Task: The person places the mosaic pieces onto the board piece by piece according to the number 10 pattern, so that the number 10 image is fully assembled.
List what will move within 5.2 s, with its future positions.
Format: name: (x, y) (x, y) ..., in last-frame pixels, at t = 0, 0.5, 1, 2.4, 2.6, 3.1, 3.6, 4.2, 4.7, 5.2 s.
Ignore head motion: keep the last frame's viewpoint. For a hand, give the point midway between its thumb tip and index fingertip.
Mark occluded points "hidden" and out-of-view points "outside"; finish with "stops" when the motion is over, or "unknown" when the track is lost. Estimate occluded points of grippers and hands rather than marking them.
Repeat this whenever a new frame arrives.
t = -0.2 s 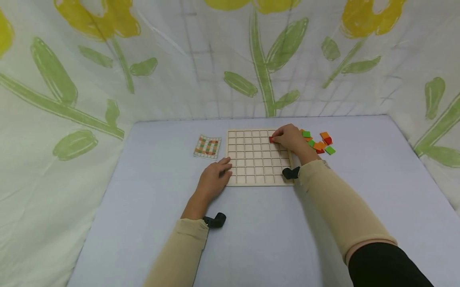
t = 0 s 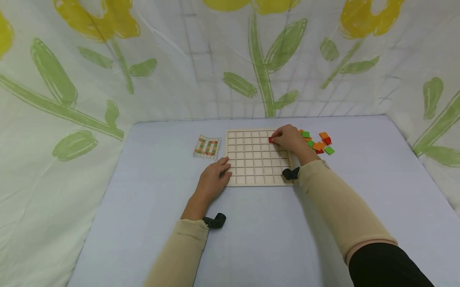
green square mosaic tile: (305, 134) (305, 135) (305, 136) (273, 146) stops
right hand: (269, 139) (297, 129) (301, 137) (272, 145) (271, 145) (271, 145) (274, 145) (295, 141) (290, 145) (290, 145)

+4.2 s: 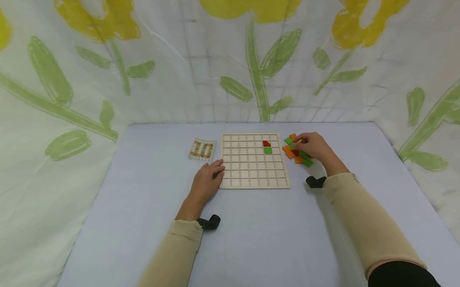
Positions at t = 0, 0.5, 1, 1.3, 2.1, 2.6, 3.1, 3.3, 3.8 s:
orange square mosaic tile: (286, 149) (286, 149) (285, 149) (282, 146) (275, 157) (269, 157) stops
right hand: (289, 144) (284, 149) (284, 148) (279, 145) (270, 152) (268, 155) stops

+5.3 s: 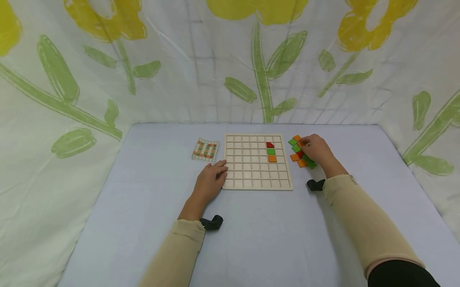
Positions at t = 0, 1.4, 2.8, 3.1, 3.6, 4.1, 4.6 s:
orange square mosaic tile: (301, 143) (278, 139) (262, 145) stops
right hand: (298, 144) (275, 138) (259, 144) (259, 143) (280, 137) (294, 146) (286, 150)

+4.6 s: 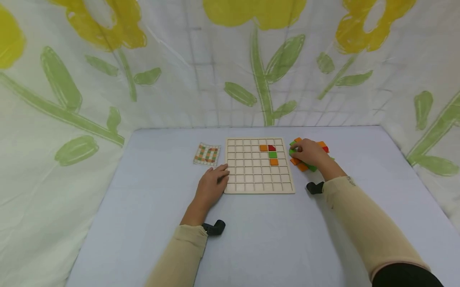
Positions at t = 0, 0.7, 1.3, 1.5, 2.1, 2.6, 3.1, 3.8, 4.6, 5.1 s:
green square mosaic tile: (292, 151) (291, 148) (282, 160) (278, 165) (274, 169) stops
red quarter-circle mosaic tile: (300, 157) (300, 157) (300, 157) (300, 157) (300, 157) (300, 157) (300, 158) (300, 160) (291, 163) (276, 177)
right hand: (288, 152) (289, 149) (280, 159) (276, 163) (274, 167) (272, 168) (295, 153) (298, 158) (289, 162) (274, 176)

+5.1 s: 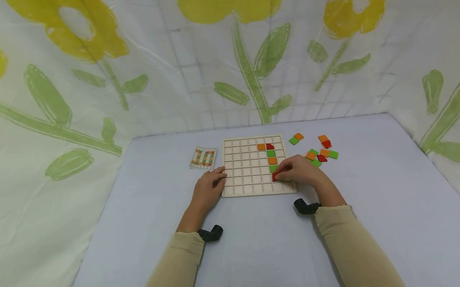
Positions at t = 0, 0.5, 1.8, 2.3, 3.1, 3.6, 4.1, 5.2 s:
orange square mosaic tile: (310, 155) (310, 155) (310, 156) (308, 159) (302, 157) (302, 156) (281, 164) (266, 179)
right hand: (272, 176) (272, 177) (308, 156) (304, 159) (299, 158) (299, 156) (279, 165) (265, 178)

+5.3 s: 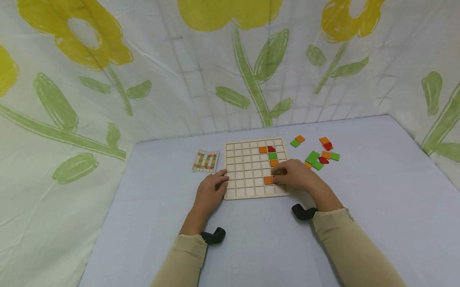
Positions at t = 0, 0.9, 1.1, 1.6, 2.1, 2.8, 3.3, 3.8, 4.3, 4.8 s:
red quarter-circle mosaic tile: (323, 160) (323, 160) (323, 160) (322, 159) (319, 163) (279, 166) (256, 177) (256, 181) stops
right hand: (270, 177) (308, 160) (321, 159) (319, 161) (316, 164) (273, 170) (253, 173) (254, 182) (253, 183) (272, 169)

